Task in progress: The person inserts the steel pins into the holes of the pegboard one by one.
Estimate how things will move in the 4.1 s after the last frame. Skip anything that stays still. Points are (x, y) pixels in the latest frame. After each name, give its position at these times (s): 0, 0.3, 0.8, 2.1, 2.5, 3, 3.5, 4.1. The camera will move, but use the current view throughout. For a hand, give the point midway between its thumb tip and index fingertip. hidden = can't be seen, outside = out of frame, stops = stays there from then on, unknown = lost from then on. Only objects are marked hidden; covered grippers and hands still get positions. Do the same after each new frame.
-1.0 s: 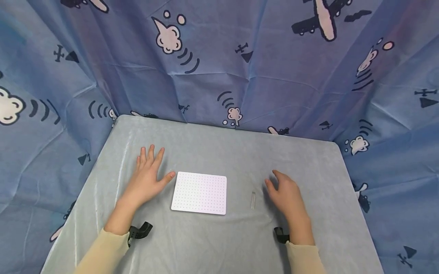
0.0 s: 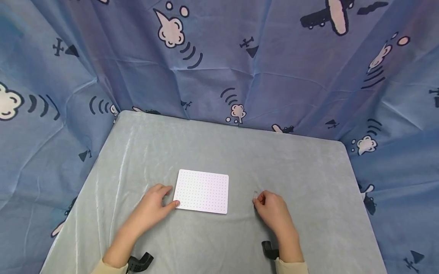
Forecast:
thin steel pin: hidden hidden (257, 199) (241, 184) (214, 185) (204, 189) stops
right hand: (264, 202) (265, 203) (270, 202) (248, 183) (221, 185) (212, 189) stops

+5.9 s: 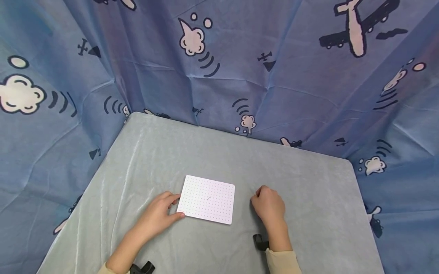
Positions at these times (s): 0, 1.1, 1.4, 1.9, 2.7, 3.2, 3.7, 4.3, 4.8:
thin steel pin: (256, 196) (230, 190) (220, 192) (213, 195) stops
right hand: (266, 198) (240, 193) (229, 194) (223, 195) (222, 197) (222, 197) (256, 193) (271, 210) (269, 212)

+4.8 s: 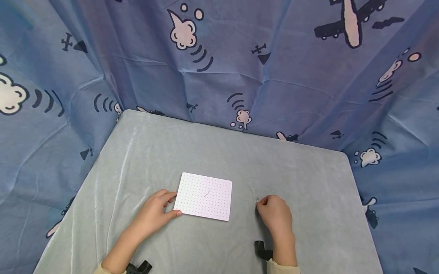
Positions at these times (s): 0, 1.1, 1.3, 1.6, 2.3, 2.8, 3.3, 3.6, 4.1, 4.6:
thin steel pin: hidden (257, 202) (260, 199) (262, 190) (220, 191) (216, 193) stops
right hand: (266, 207) (270, 206) (271, 202) (264, 193) (231, 191) (226, 193) (224, 194) (224, 194) (225, 189) (243, 191)

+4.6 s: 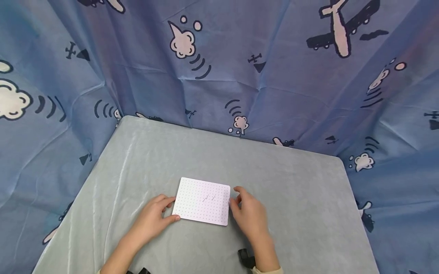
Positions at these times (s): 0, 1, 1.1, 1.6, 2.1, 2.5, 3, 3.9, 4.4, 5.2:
thin steel pin: hidden hidden hidden hidden (256, 204) (260, 202) (236, 196) (213, 200) stops
right hand: (240, 194) (264, 210) (264, 210) (265, 211) (266, 210) (266, 203) (245, 196) (222, 201) (219, 201) (220, 199)

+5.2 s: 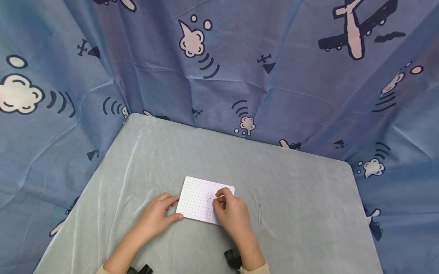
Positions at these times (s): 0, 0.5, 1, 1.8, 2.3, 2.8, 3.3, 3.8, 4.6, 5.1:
thin steel pin: hidden hidden hidden hidden hidden hidden (263, 208) (266, 205) (238, 199) (222, 201)
right hand: (224, 199) (240, 190) (267, 191) (269, 212) (269, 213) (271, 213) (273, 212) (275, 206) (247, 200) (232, 203)

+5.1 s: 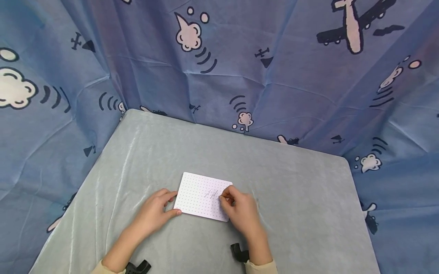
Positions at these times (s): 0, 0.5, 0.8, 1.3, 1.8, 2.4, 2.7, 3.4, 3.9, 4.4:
thin steel pin: hidden hidden hidden hidden hidden hidden hidden (257, 202) (260, 191) (237, 186)
right hand: (229, 198) (229, 199) (228, 200) (227, 198) (252, 197) (264, 204) (264, 205) (269, 206) (267, 191) (245, 187)

